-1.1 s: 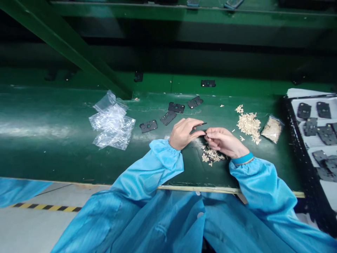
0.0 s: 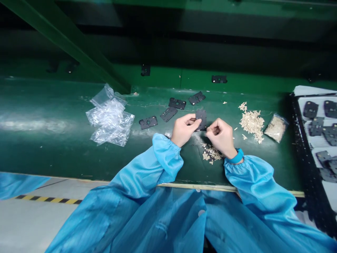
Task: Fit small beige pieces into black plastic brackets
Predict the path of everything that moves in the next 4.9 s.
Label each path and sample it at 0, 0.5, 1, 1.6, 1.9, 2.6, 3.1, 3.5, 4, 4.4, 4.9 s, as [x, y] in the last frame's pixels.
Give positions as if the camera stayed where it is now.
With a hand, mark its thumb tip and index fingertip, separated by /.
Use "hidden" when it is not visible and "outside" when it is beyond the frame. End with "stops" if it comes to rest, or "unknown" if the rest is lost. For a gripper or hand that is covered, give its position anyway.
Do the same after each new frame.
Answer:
right hand: [209, 129]/[212, 133] [207, 129]/[210, 133] [207, 129]/[209, 131] [207, 127]/[210, 130] [207, 128]/[211, 130] [208, 128]/[214, 132] [211, 123]/[212, 128] [210, 127]/[212, 130] [207, 129]/[208, 129] [205, 130]/[206, 128] [201, 133]/[207, 131]

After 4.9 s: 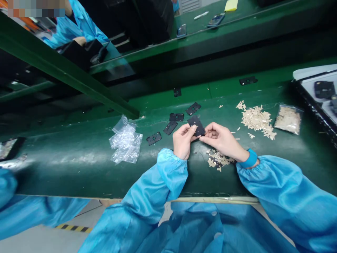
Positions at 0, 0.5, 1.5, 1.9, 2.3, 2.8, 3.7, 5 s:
black plastic bracket: [196, 126] [220, 87] hidden hidden hidden hidden hidden hidden
black plastic bracket: [177, 92] [177, 92] [188, 104] [192, 109] [202, 134] [200, 135] [198, 135] [210, 154]
left hand: [197, 125]/[195, 125] [189, 121]/[195, 124] [190, 91]/[187, 88] [193, 106]/[191, 104] [208, 133]/[203, 128] [206, 132]/[203, 128] [203, 134]/[202, 128] [222, 158]/[219, 154]
right hand: [198, 137]/[205, 135] [209, 123]/[206, 123] [212, 121]/[209, 124] [227, 111]/[224, 113] [224, 127]/[225, 128] [222, 146]/[221, 144] [238, 153]/[237, 151] [242, 146]/[241, 143]

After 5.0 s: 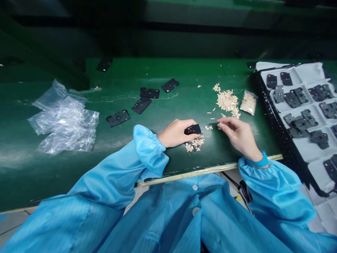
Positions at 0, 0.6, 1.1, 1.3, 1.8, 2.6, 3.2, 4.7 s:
black plastic bracket: [193, 130] [190, 127] [180, 109] [172, 103] [176, 103] [177, 106] [177, 109] [180, 102]
left hand: [201, 136]/[198, 134] [197, 131]/[196, 131] [189, 109]/[186, 110] [180, 102]/[178, 103] [189, 107]/[180, 106] [188, 110]/[182, 108] [184, 110]/[178, 104] [189, 107]/[186, 101]
right hand: [218, 124]/[216, 122] [210, 131]/[204, 130] [205, 107]/[200, 105] [191, 102]/[183, 101] [189, 109]/[181, 105] [186, 111]/[189, 112] [185, 108]/[187, 113] [191, 108]/[192, 110]

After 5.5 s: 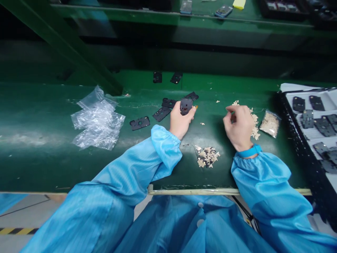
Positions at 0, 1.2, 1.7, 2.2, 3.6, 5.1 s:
black plastic bracket: [186, 106] [198, 117] [198, 119] [200, 115] [203, 117] [203, 118]
left hand: [197, 107]/[190, 107] [208, 125]/[201, 113] [212, 127]/[204, 114] [201, 112]/[203, 112] [207, 116]/[201, 124] [206, 115]/[202, 121]
right hand: [229, 115]/[225, 113] [216, 115]/[213, 125] [210, 127]/[211, 130] [211, 123]/[213, 124] [209, 126]/[212, 127] [209, 127]/[214, 130]

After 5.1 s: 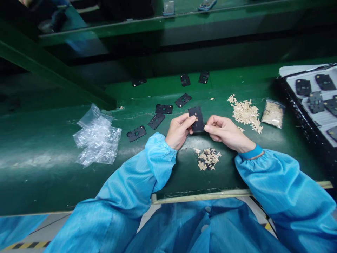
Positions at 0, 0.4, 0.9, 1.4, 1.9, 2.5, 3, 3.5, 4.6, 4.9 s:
black plastic bracket: [196, 119] [197, 120] [196, 118] [195, 117] [192, 116] [195, 120] [195, 120] [195, 120] [196, 120] [250, 60]
left hand: [198, 117]/[196, 123] [199, 117]/[196, 124] [198, 116]/[196, 123] [197, 116]/[197, 119] [196, 115]/[190, 116] [199, 117]/[189, 120] [199, 117]/[189, 120] [198, 118]/[190, 119] [200, 119]/[189, 121] [191, 113]/[190, 116]
right hand: [203, 129]/[211, 130] [206, 125]/[208, 128] [206, 123]/[208, 126] [200, 130]/[205, 126] [204, 125]/[208, 122] [211, 122]/[211, 124] [211, 124]/[210, 127] [209, 125]/[208, 127] [203, 123]/[207, 124] [232, 95]/[223, 99]

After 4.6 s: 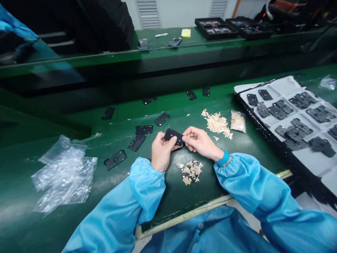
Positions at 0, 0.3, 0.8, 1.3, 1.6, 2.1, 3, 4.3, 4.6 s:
black plastic bracket: [174, 138] [206, 87] hidden hidden hidden hidden hidden hidden hidden
black plastic bracket: [150, 100] [150, 100] [150, 100] [150, 100] [160, 100] [165, 126] [140, 145] stops
black plastic bracket: [108, 113] [108, 113] [108, 113] [108, 113] [108, 113] [108, 113] [135, 111] hidden [168, 151]
left hand: [178, 136]/[169, 139] [168, 132]/[169, 135] [162, 108]/[163, 107] [155, 101]/[155, 97] [163, 104]/[160, 99] [161, 128]/[165, 127] [134, 110]/[137, 109] unknown
right hand: [180, 140]/[185, 139] [199, 113]/[194, 116] [180, 137]/[180, 140] [181, 138]/[181, 141] [181, 138]/[181, 141] [181, 137]/[182, 140] [181, 137]/[182, 140] [187, 150]/[190, 152] [188, 143]/[191, 143]

